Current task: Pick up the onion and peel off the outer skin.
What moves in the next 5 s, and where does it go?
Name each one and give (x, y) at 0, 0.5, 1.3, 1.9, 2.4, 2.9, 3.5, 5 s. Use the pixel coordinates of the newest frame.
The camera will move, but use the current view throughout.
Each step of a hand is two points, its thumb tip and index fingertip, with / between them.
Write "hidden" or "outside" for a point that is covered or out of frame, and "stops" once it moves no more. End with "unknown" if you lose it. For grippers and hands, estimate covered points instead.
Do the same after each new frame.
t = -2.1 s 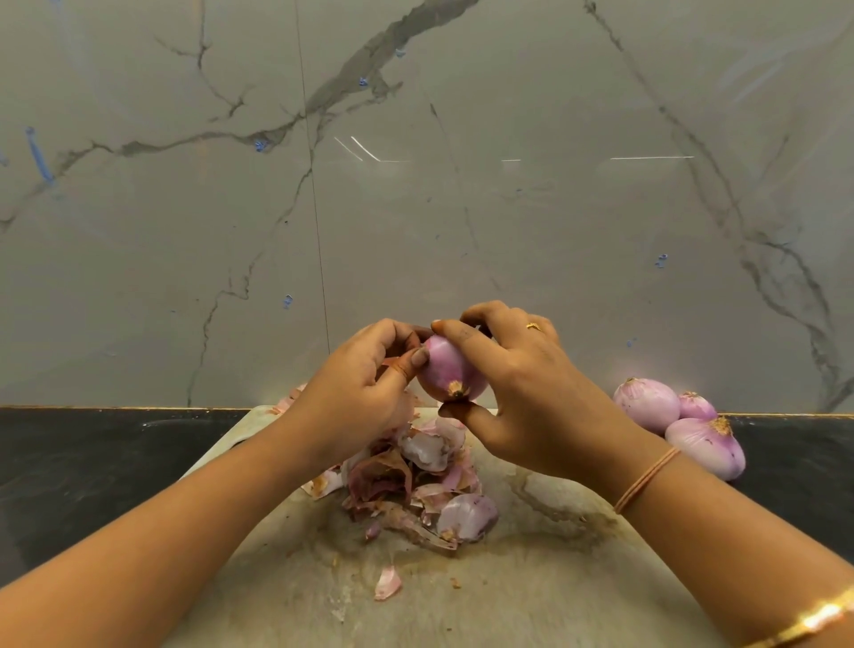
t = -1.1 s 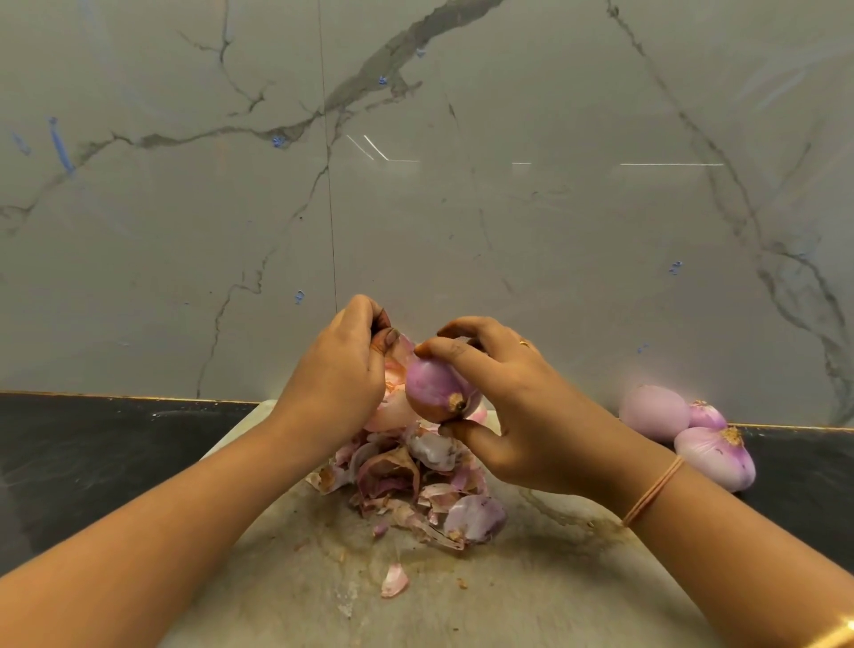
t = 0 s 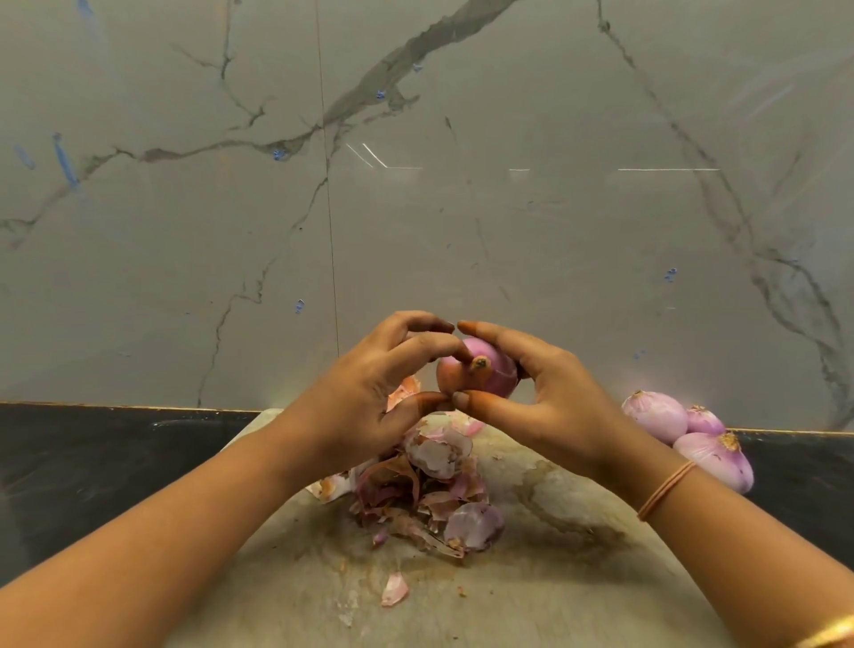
purple onion: (476, 373) (479, 378) (478, 374) (471, 379) (468, 370) (457, 389) (463, 384) (451, 388)
left hand: (445, 397)/(474, 346) (455, 396)/(470, 363) (439, 365)/(447, 357) (442, 360)/(443, 368) (395, 344)/(408, 338) (440, 373)/(454, 353) (443, 355)/(429, 349) (427, 370)/(438, 371)
right hand: (449, 387)/(450, 318) (480, 359)/(448, 327) (438, 407)/(456, 327) (449, 420)/(459, 353) (439, 409)/(438, 323) (443, 425)/(422, 349) (450, 419)/(435, 338) (455, 427)/(425, 346)

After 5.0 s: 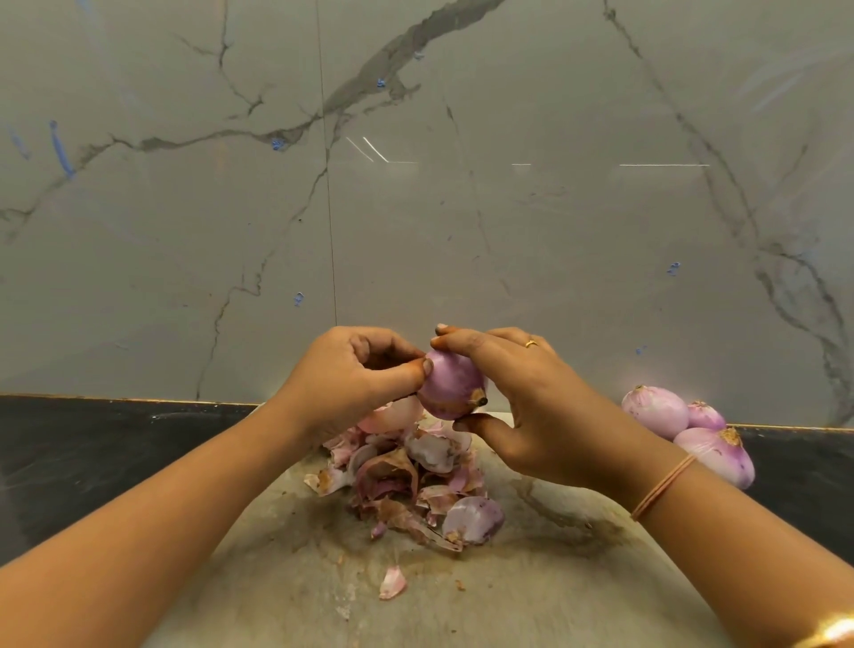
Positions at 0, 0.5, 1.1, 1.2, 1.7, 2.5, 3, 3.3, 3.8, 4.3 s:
purple onion: (451, 382) (452, 383) (459, 377) (456, 376) (460, 374) (468, 376) (470, 381) (471, 377) (475, 368) (466, 380)
left hand: (427, 364)/(438, 364) (431, 360)/(436, 365) (435, 359)/(432, 354) (424, 352)/(429, 356) (379, 351)/(400, 337) (446, 379)/(469, 354) (458, 381)/(477, 359) (447, 378)/(462, 372) (444, 366)/(465, 340) (457, 362)/(459, 354)
right hand: (455, 421)/(425, 339) (453, 418)/(427, 340) (456, 417)/(437, 343) (457, 416)/(436, 342) (449, 414)/(443, 335) (441, 409)/(436, 327) (444, 414)/(438, 336) (443, 407)/(444, 326) (441, 398)/(452, 323) (418, 403)/(454, 361)

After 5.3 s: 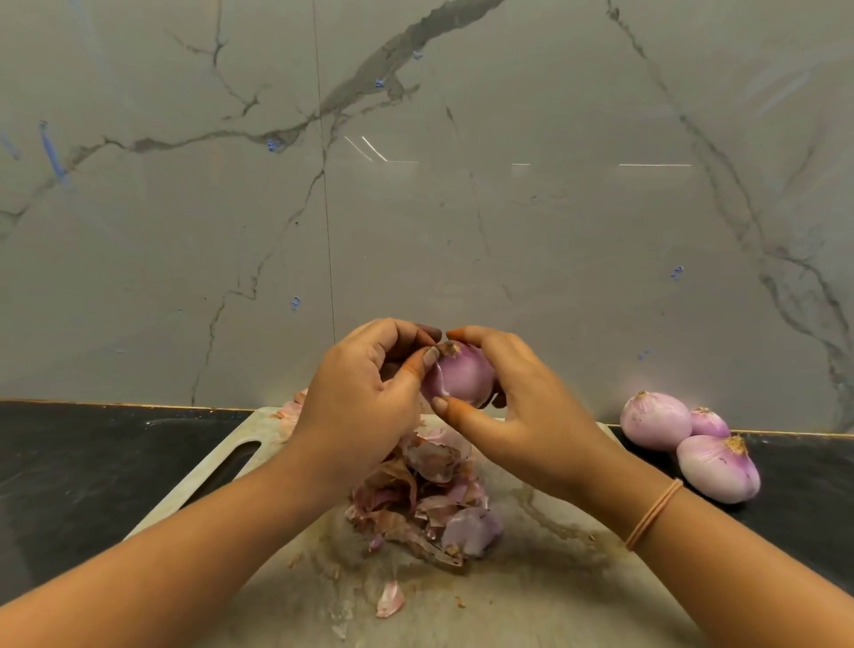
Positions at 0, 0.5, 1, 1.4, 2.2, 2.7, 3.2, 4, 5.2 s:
left hand: (434, 349)/(451, 342) (413, 349)/(438, 350) (401, 349)/(416, 348) (365, 325)/(376, 314) (446, 377)/(457, 344) (448, 364)/(457, 351) (442, 355)/(451, 345) (452, 373)/(456, 371) (434, 348)/(434, 357)
right hand: (423, 400)/(434, 330) (426, 401)/(457, 331) (440, 401)/(461, 329) (448, 400)/(451, 321) (446, 409)/(438, 326) (439, 400)/(440, 319) (448, 397)/(453, 336) (441, 406)/(449, 351) (441, 402)/(452, 322)

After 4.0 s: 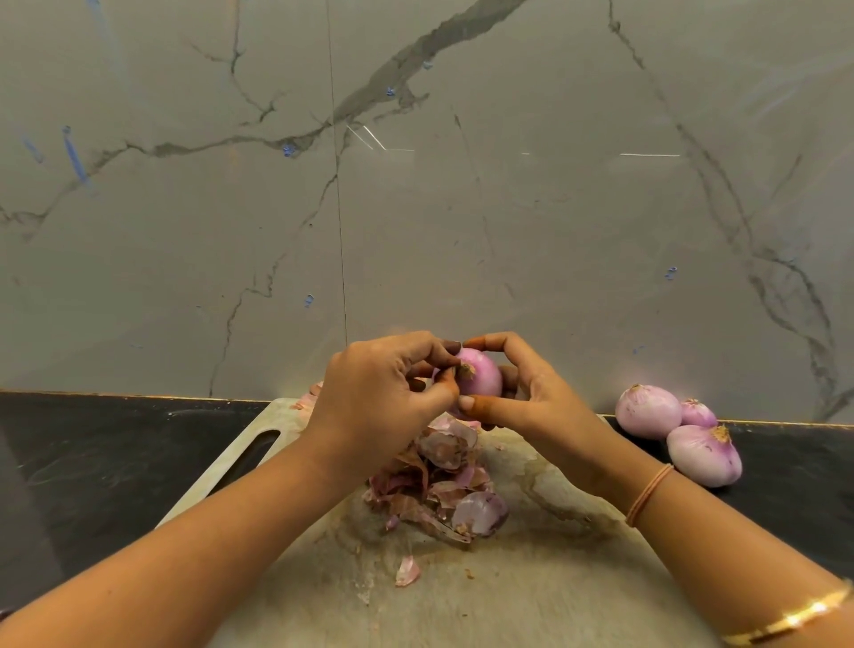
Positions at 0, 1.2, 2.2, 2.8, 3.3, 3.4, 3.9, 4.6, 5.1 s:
purple onion: (472, 378) (468, 369) (465, 363) (470, 365) (478, 360) (482, 357) (489, 364) (479, 378) (471, 382)
left hand: (462, 370)/(464, 367) (443, 345)/(442, 353) (416, 337)/(413, 351) (405, 328)/(395, 343) (395, 331)/(391, 347) (390, 329)/(383, 345) (420, 347)/(436, 341) (474, 383)/(482, 339) (451, 378)/(470, 341)
right hand: (450, 399)/(457, 348) (451, 395)/(460, 321) (455, 391)/(461, 328) (471, 379)/(455, 328) (475, 378)/(459, 332) (482, 376)/(463, 323) (490, 334)/(459, 341) (480, 340)/(466, 357) (471, 347)/(468, 361)

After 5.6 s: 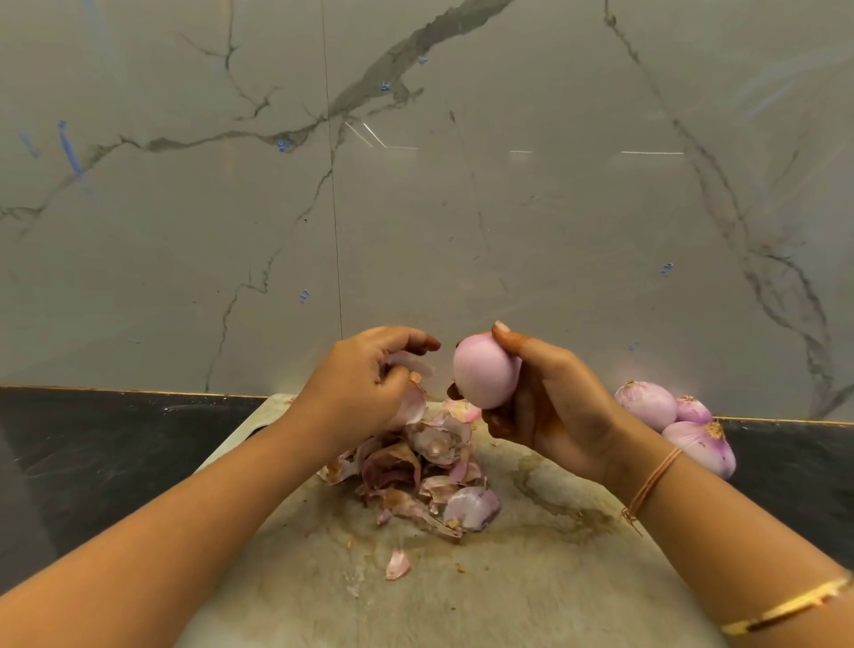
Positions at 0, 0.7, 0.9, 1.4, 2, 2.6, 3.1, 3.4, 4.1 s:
purple onion: (486, 370) (482, 365) (482, 368) (486, 368) (515, 351) (474, 367) (472, 367) (474, 372) (481, 369)
large pale onion peel: (407, 365) (444, 520) stops
left hand: (404, 361)/(446, 345) (463, 378)/(459, 355) (450, 373)/(461, 367) (462, 377)/(461, 348) (450, 371)/(452, 369) (426, 340)/(438, 333) (438, 369)/(446, 356) (440, 389)/(434, 396) (449, 392)/(457, 386)
right hand: (488, 326)/(453, 347) (497, 327)/(451, 342) (487, 322)/(447, 352) (497, 343)/(462, 348) (518, 332)/(495, 324) (445, 392)/(464, 331) (445, 383)/(473, 330) (454, 381)/(464, 344) (465, 353)/(456, 340)

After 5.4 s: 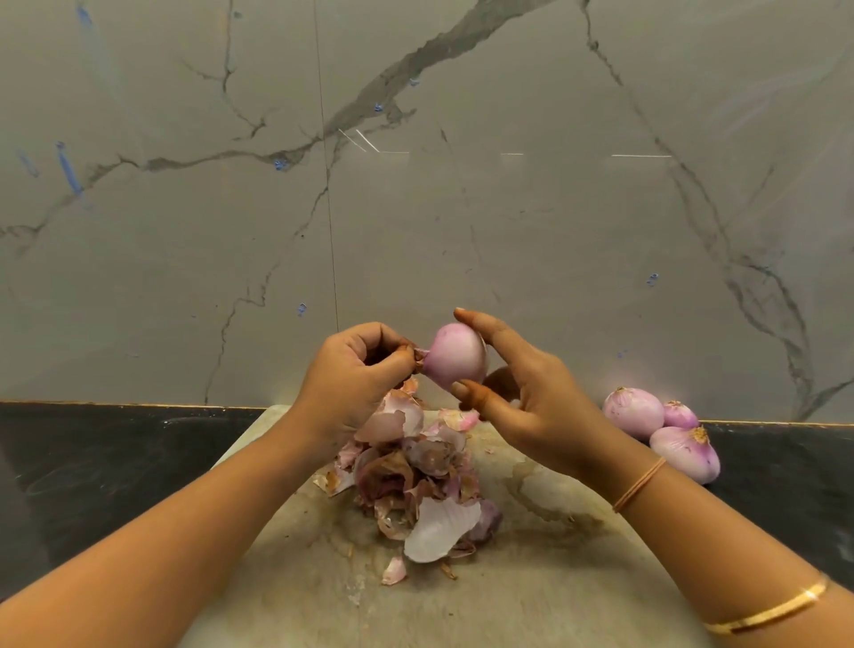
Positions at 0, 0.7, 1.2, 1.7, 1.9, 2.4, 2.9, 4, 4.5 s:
purple onion: (454, 357) (465, 362) (457, 378) (461, 376) (461, 381) (458, 377) (459, 370) (459, 370) (486, 361)
left hand: (410, 349)/(418, 357) (414, 349)/(424, 357) (374, 338)/(382, 348) (428, 378)/(440, 366) (435, 384)/(433, 381) (414, 365)/(422, 377) (414, 354)/(421, 364) (421, 355)/(429, 351) (408, 365)/(400, 370)
right hand: (440, 381)/(451, 304) (447, 398)/(453, 330) (436, 423)/(446, 345) (437, 417)/(443, 341) (439, 419)/(443, 346) (447, 413)/(441, 339) (453, 407)/(444, 331) (433, 397)/(457, 337) (442, 377)/(487, 332)

